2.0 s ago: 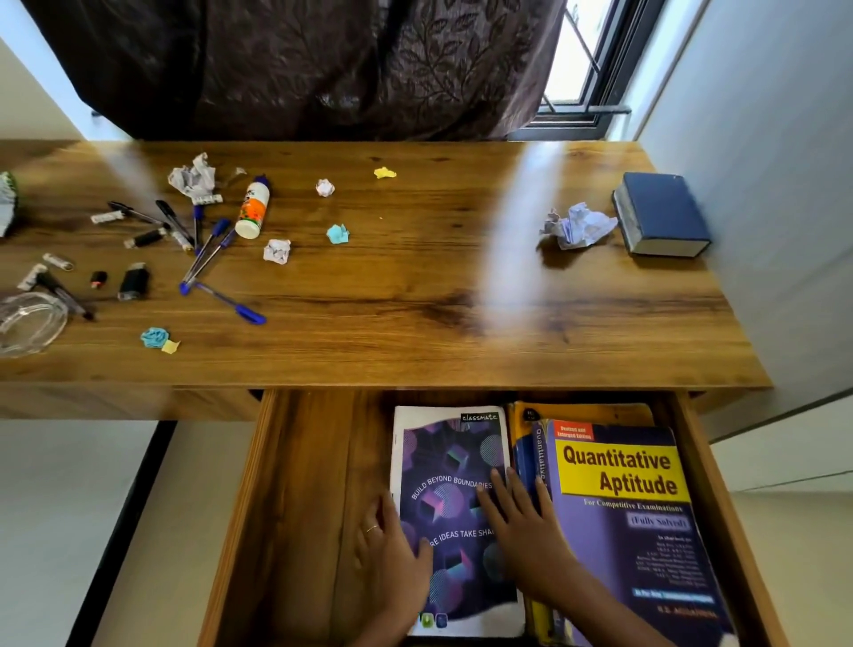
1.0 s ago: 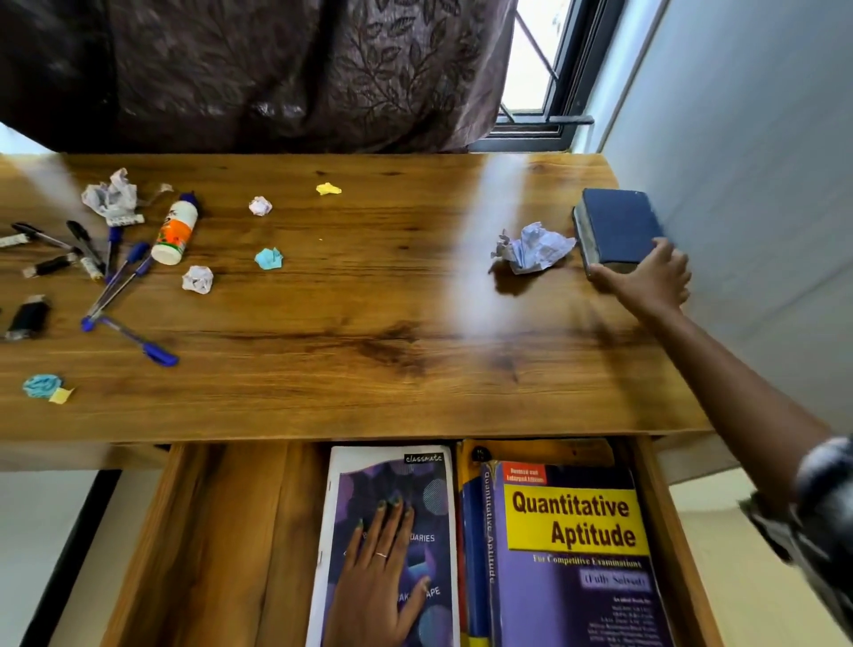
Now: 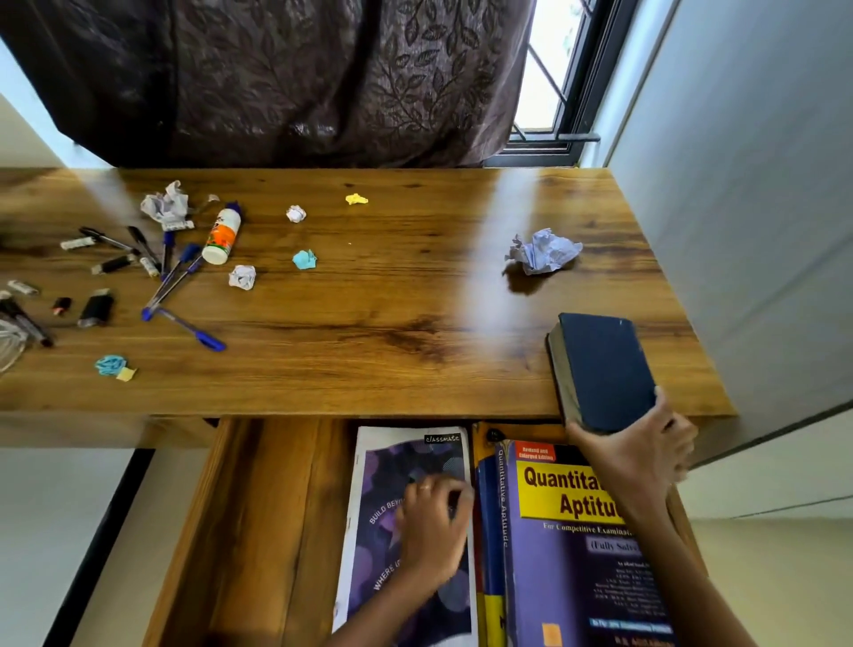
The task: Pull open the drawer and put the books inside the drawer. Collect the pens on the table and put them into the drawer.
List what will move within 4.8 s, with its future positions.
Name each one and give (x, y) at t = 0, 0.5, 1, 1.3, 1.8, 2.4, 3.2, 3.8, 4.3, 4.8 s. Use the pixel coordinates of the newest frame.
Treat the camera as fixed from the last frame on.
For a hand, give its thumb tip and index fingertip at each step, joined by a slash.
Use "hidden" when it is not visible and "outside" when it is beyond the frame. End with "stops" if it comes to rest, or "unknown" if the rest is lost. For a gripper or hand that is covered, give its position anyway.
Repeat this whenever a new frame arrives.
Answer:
dark blue hardcover book: (602, 371) (494, 465) (425, 545) (432, 555) (438, 546) (454, 514) (454, 514) hidden hidden hidden
blue-capped ballpoint pen: (192, 330) (192, 330) (192, 330) (192, 330) (192, 330) (192, 330) (192, 330) (192, 330) (203, 333) (35, 291)
left hand: (478, 490)/(469, 483) (461, 439)/(494, 458) (401, 517)/(388, 516) (418, 548)/(383, 508) (420, 572)/(381, 512) (253, 579)/(260, 509) outside outside (41, 292)/(74, 287) (80, 254)/(59, 270)
right hand: (566, 425)/(657, 389) (453, 550)/(543, 462) (422, 618)/(445, 538) (442, 594)/(445, 552) (436, 584)/(441, 554) (218, 580)/(199, 546) outside (105, 344)/(108, 330) (159, 316)/(173, 301) (1, 273)/(4, 269)

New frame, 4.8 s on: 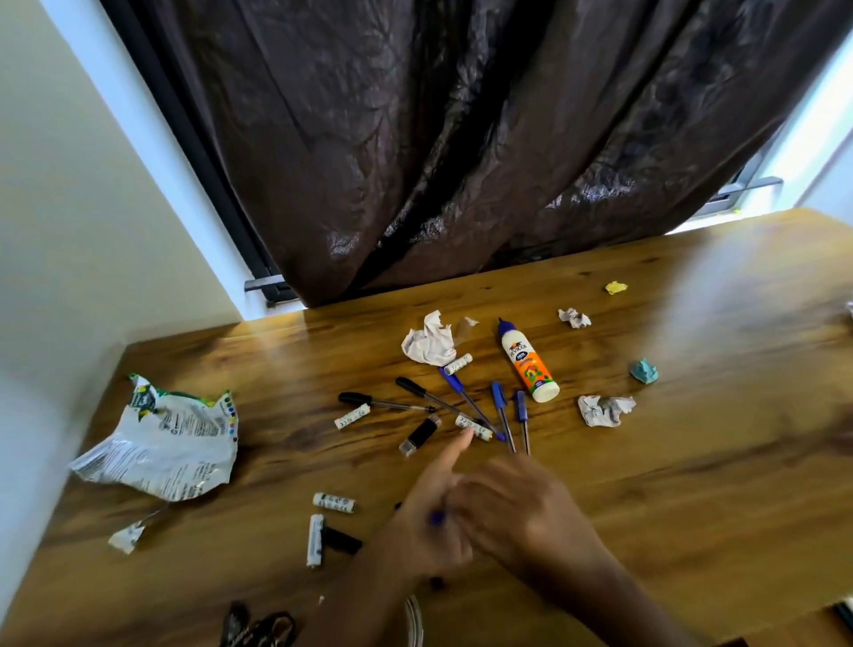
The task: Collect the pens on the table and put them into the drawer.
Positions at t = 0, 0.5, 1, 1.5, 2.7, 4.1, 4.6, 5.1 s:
blue-capped ballpoint pen: (437, 516) (425, 486) (433, 492) (442, 499) (437, 496) (372, 496) (372, 500) (333, 498)
pair of blue-capped ballpoint pens: (513, 423) (516, 438) (528, 432) (545, 445) (451, 491) (386, 492) (386, 496) (349, 492)
blue-capped ballpoint pen: (472, 403) (472, 403) (472, 403) (472, 403) (467, 397) (385, 482) (384, 485) (347, 483)
black-capped ballpoint pen: (435, 400) (435, 400) (435, 400) (435, 400) (435, 400) (428, 396) (423, 384) (337, 458)
left hand: (468, 444)/(472, 478) (427, 428)/(455, 422) (441, 445)/(473, 434) (447, 452)/(479, 443) (438, 448)/(460, 426) (379, 449)/(388, 423) (378, 453)/(387, 428) (341, 449)/(345, 426)
right hand: (456, 514)/(447, 505) (487, 481)/(477, 477) (527, 453)/(529, 423) (541, 469)/(537, 449) (492, 424)/(492, 411) (458, 399)/(457, 388) (441, 395)/(440, 395) (410, 385)/(407, 383)

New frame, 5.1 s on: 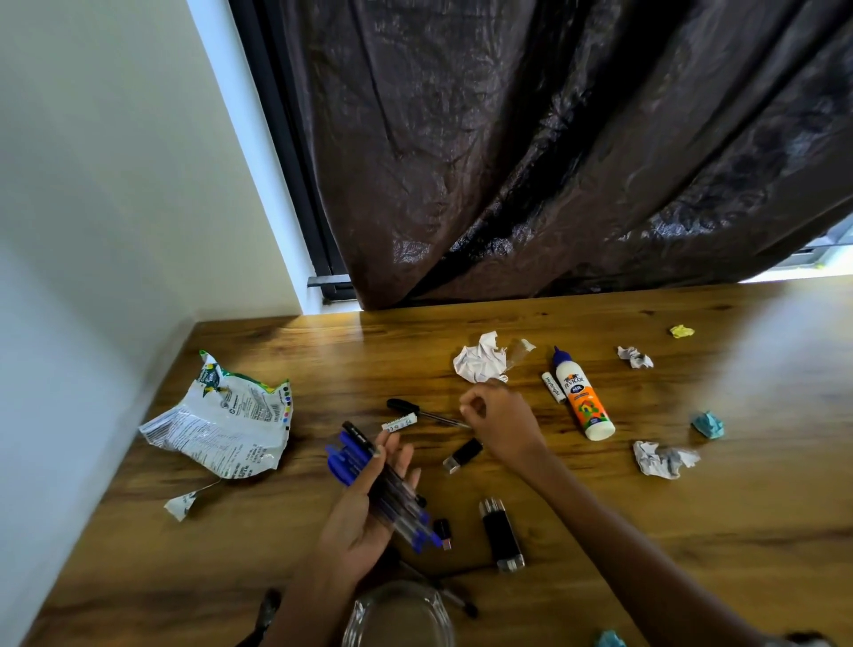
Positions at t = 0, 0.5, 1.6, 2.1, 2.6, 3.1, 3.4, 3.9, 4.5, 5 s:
blue-capped ballpoint pen: (376, 502) (362, 511) (336, 617) outside outside outside outside outside outside hidden
pair of blue-capped ballpoint pens: (386, 498) (373, 504) (347, 604) outside outside outside outside outside outside hidden
blue-capped ballpoint pen: (391, 490) (376, 494) (353, 592) outside outside outside outside hidden hidden hidden
black-capped ballpoint pen: (384, 463) (372, 469) (347, 566) outside outside outside outside outside hidden hidden
black-capped ballpoint pen: (432, 415) (431, 385) (351, 555) outside outside outside outside outside hidden hidden
black-capped ballpoint pen: (426, 580) (426, 580) (435, 566) outside outside outside outside outside hidden hidden
left hand: (390, 455)/(396, 432) (376, 459)/(384, 434) (349, 563)/(350, 498) outside/(527, 625) outside outside outside outside outside outside
right hand: (462, 401)/(459, 399) (459, 400)/(459, 402) (471, 580)/(466, 583) outside outside outside outside outside outside outside

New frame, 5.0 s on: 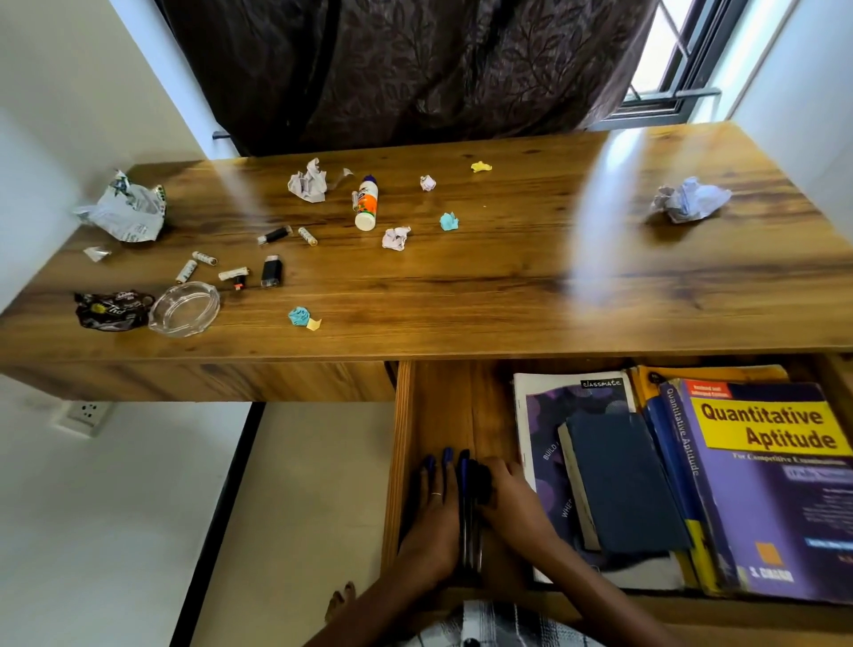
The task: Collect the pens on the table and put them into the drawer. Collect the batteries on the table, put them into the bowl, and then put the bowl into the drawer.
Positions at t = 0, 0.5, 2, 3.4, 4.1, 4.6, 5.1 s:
white and orange glue bottle: (367, 204) (367, 204) (367, 204) (367, 204) (364, 194) (369, 193) (485, 450)
left hand: (461, 521)/(438, 451) (445, 464)/(447, 446) (452, 468)/(465, 443) (226, 345)/(237, 310) (319, 296)/(326, 286) (306, 298)/(310, 268) (291, 328)/(279, 285)
right hand: (477, 498)/(480, 461) (464, 475)/(470, 440) (480, 506)/(482, 456) (280, 318)/(286, 297) (355, 212)/(382, 193) (357, 216)/(382, 188) (459, 476)/(498, 451)

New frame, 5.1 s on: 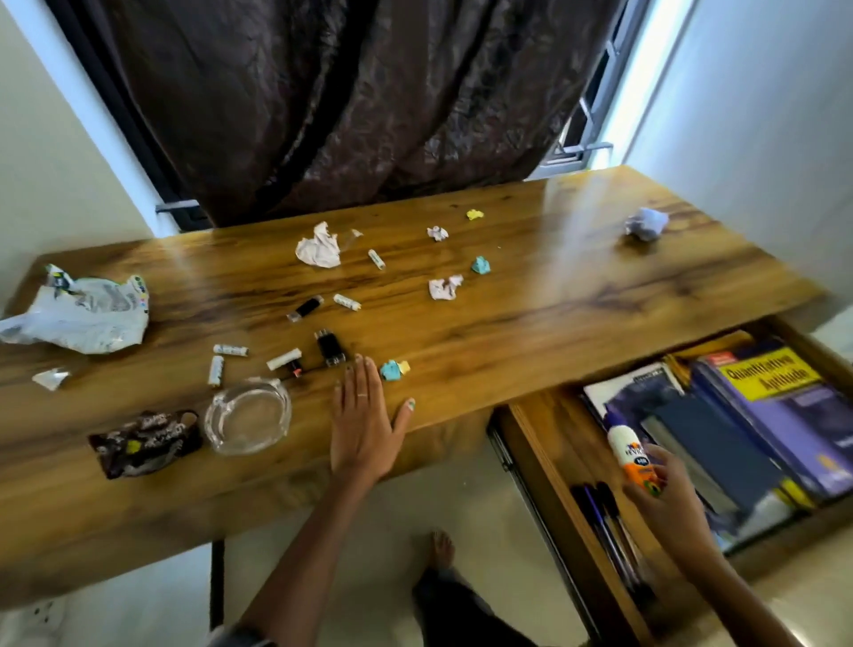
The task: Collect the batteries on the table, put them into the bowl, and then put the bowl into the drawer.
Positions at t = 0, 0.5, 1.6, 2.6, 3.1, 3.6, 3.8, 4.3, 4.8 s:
wooden drawer: (693, 467) (693, 467) (693, 467) (666, 374) (655, 367) (650, 376) stops
white and orange glue bottle: (633, 456) (640, 509) (657, 504) hidden hidden hidden hidden hidden hidden
left hand: (410, 399)/(363, 357) (402, 410)/(362, 378) (401, 412)/(360, 393) (405, 407)/(363, 391) (405, 400)/(364, 396) (410, 411)/(368, 402) (419, 455)/(378, 429) (354, 489)/(307, 472) (272, 438)/(242, 408)
right hand: (623, 489)/(642, 453) (637, 524)/(650, 501) (692, 532)/(681, 507) (569, 420)/(568, 367) (556, 392)/(556, 368) (549, 417)/(543, 373) (511, 432)/(501, 381) (433, 456)/(423, 397) (357, 387)/(361, 349)

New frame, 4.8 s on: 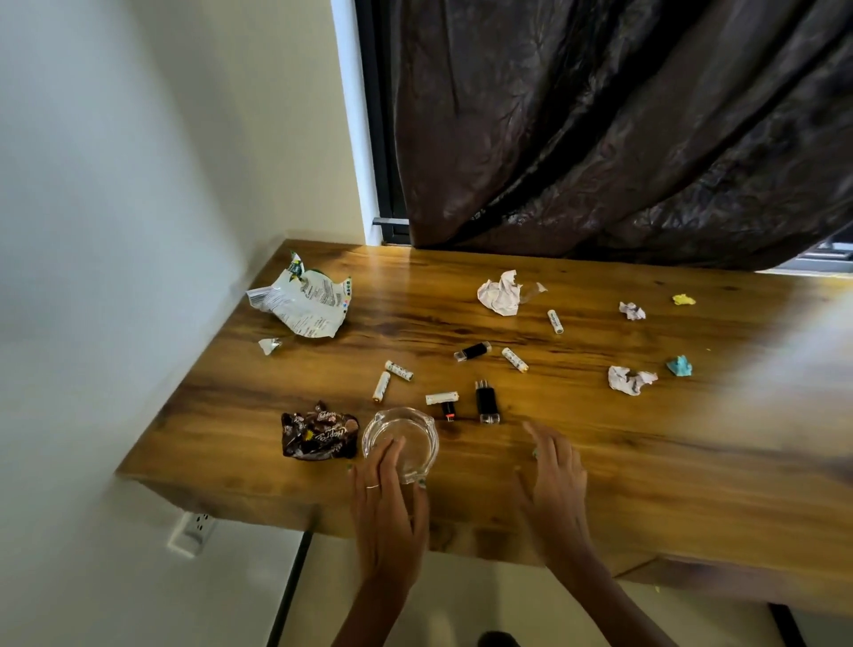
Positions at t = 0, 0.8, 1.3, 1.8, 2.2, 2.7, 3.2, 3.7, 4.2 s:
white battery: (514, 359) (503, 349) (474, 378) (464, 385) (398, 420) (368, 439) (373, 441) (373, 446) (368, 454)
white battery: (554, 321) (554, 321) (555, 319) (492, 335) (403, 415) (372, 431) (377, 433) (377, 437) (372, 444)
white battery: (441, 398) (441, 398) (441, 398) (441, 398) (441, 398) (417, 380) (380, 421) (380, 425) (375, 431)
white battery: (399, 371) (399, 371) (399, 371) (399, 371) (399, 371) (399, 371) (398, 370) (380, 395) (371, 422)
left hand: (416, 483)/(400, 441) (496, 356)/(506, 361) (486, 349)/(501, 341) (473, 351)/(490, 350) (400, 383)/(417, 370) (367, 397)/(385, 384) (375, 402)/(387, 386) (374, 406)/(388, 393) (369, 418)/(378, 401)
right hand: (513, 469)/(524, 426) (503, 349)/(498, 334) (553, 317)/(563, 307) (493, 337)/(489, 329) (452, 360)/(443, 355) (412, 380)/(412, 372) (400, 364)/(400, 351) (388, 396)/(389, 388) (385, 395)/(368, 389)

